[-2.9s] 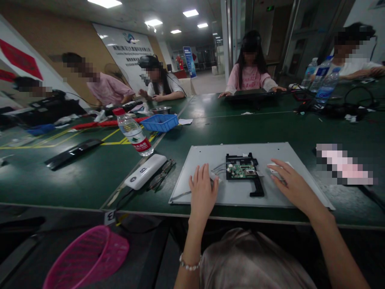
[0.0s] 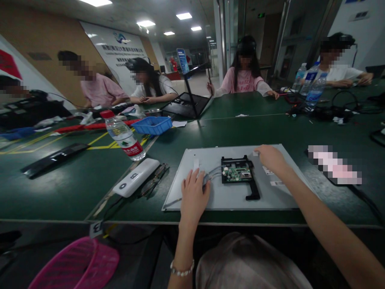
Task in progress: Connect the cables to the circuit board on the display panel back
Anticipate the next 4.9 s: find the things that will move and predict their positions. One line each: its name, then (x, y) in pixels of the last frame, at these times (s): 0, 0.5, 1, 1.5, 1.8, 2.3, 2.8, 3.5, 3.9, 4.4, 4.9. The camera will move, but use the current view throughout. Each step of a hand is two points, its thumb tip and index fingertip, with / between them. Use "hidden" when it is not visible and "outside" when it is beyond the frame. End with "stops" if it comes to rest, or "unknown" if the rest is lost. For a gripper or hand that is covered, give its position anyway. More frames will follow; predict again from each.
small white tape piece: (256, 153) (252, 154) hidden hidden hidden hidden hidden hidden hidden (240, 157) (240, 157)
left hand: (207, 182)/(206, 173) (227, 152)/(229, 148) (224, 159)/(227, 159) stops
right hand: (262, 153)/(255, 152) (247, 155)/(244, 154) (254, 153)/(251, 150) (257, 153)/(256, 154) (251, 148)/(248, 148) (243, 158)/(242, 162) (243, 158)/(242, 162) (243, 158)/(240, 159) (241, 157)/(240, 160) (247, 152)/(243, 152) (274, 168)/(270, 167)

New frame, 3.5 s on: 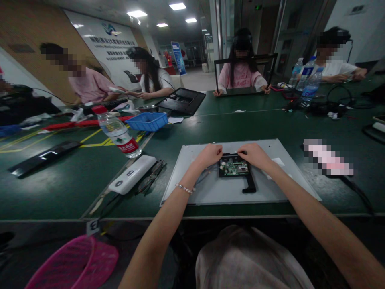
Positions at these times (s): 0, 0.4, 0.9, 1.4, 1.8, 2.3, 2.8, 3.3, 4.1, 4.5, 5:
short white tape strip: (264, 164) (264, 164) (264, 164) (264, 164) (264, 163) (258, 164) (253, 162) (252, 167) stops
left hand: (221, 152)/(221, 156) (221, 152)/(221, 156) (222, 153)/(222, 155) (221, 153)/(221, 155) (222, 153)/(222, 154) (227, 149)/(222, 149) (237, 159)/(241, 158) (246, 179)/(253, 167) (244, 177)/(252, 172) (243, 178)/(253, 168) (201, 152)/(205, 148)
right hand: (239, 153)/(236, 154) (237, 153)/(237, 156) (243, 147)/(240, 148) (269, 163)/(266, 161) (264, 159)/(263, 159) (259, 160)/(255, 160) (258, 160)/(254, 158) (255, 166)/(254, 166) (253, 170)/(250, 169) (255, 164)/(252, 165) (266, 157)/(256, 146)

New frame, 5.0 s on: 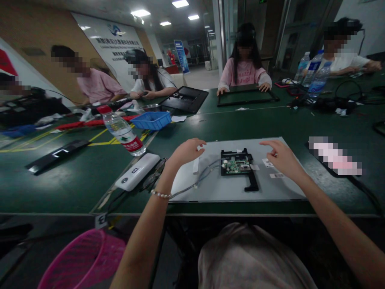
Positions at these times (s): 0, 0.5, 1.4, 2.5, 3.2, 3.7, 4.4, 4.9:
long white tape strip: (196, 165) (198, 162) (206, 169) (207, 168) (206, 170) (206, 168) (206, 172) (206, 168)
left hand: (203, 150)/(207, 146) (194, 153)/(197, 153) (204, 170)/(210, 166) (208, 176)/(208, 169) (209, 176)/(207, 171) (209, 177)/(213, 172) (207, 176)/(207, 169) (210, 181)/(210, 178)
right hand: (269, 155)/(258, 144) (268, 154)/(258, 148) (213, 186)/(208, 182) (214, 195)/(210, 189) (216, 196)/(209, 189) (216, 196)/(209, 190) (220, 201)/(212, 197) (220, 200)/(213, 195)

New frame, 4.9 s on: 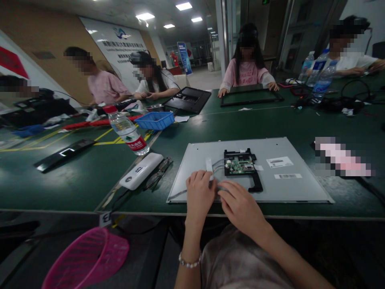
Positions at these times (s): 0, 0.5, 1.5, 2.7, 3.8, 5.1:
long white tape strip: (209, 167) (201, 168) stops
short white tape strip: (259, 168) (259, 168) (260, 163) (269, 162) stops
small white tape piece: (242, 151) (242, 151) (242, 151) (245, 148) (258, 148) (245, 149)
left hand: (214, 180)/(214, 177) (201, 175)/(202, 175) (205, 175)/(207, 171) (208, 176)/(210, 171) (231, 175)/(227, 161) (242, 179)/(240, 165)
right hand: (224, 200)/(216, 194) (224, 200)/(217, 196) (269, 165)/(263, 164) (245, 150)/(243, 151) (261, 150)/(258, 150) (246, 150)/(245, 153)

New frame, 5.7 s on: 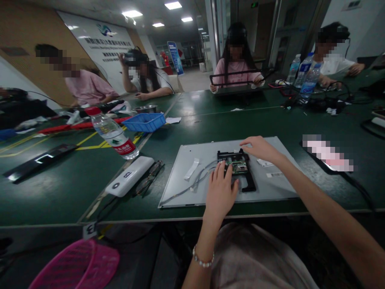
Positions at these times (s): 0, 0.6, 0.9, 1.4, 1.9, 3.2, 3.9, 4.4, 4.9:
long white tape strip: (192, 169) (192, 169) (192, 169) (192, 169) (192, 169) (193, 166) (204, 173) stops
short white tape strip: (262, 162) (262, 161) (261, 159) (250, 165) stops
right hand: (243, 147)/(239, 147) (265, 161)/(262, 160) (263, 161)/(260, 157) (252, 163)/(250, 164) (253, 165)/(250, 164) (260, 157)/(254, 157) (212, 198)/(206, 187) (211, 202)/(206, 191) (219, 205)/(211, 202)

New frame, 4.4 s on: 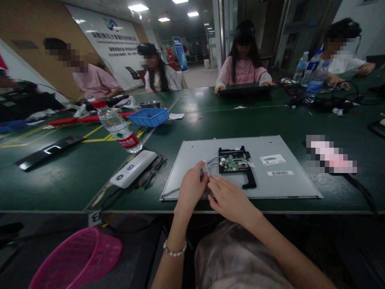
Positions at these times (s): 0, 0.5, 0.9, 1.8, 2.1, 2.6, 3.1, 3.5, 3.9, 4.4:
long white tape strip: (206, 169) (204, 168) (206, 173) (194, 161) stops
short white tape strip: (251, 165) (251, 165) (251, 165) (253, 163) (251, 159) (262, 157) stops
small white tape piece: (238, 148) (238, 148) (238, 148) (238, 148) (238, 148) (238, 148) (238, 147) (255, 141) (257, 147) (257, 147)
left hand: (205, 173)/(206, 164) (206, 173)/(204, 158) (208, 178)/(209, 169) (190, 167)/(192, 165) (192, 169)/(194, 168) (192, 171)/(195, 169) (192, 173)/(195, 170) (193, 173)/(196, 169) (200, 167)/(204, 159) (220, 171)/(228, 145)
right hand: (211, 197)/(206, 186) (218, 200)/(210, 196) (221, 203)/(212, 200) (258, 166)/(253, 162) (257, 162)/(257, 165) (267, 159)/(270, 160) (239, 148)/(238, 151) (257, 141)/(254, 144) (263, 151)/(258, 148) (259, 149)/(256, 147)

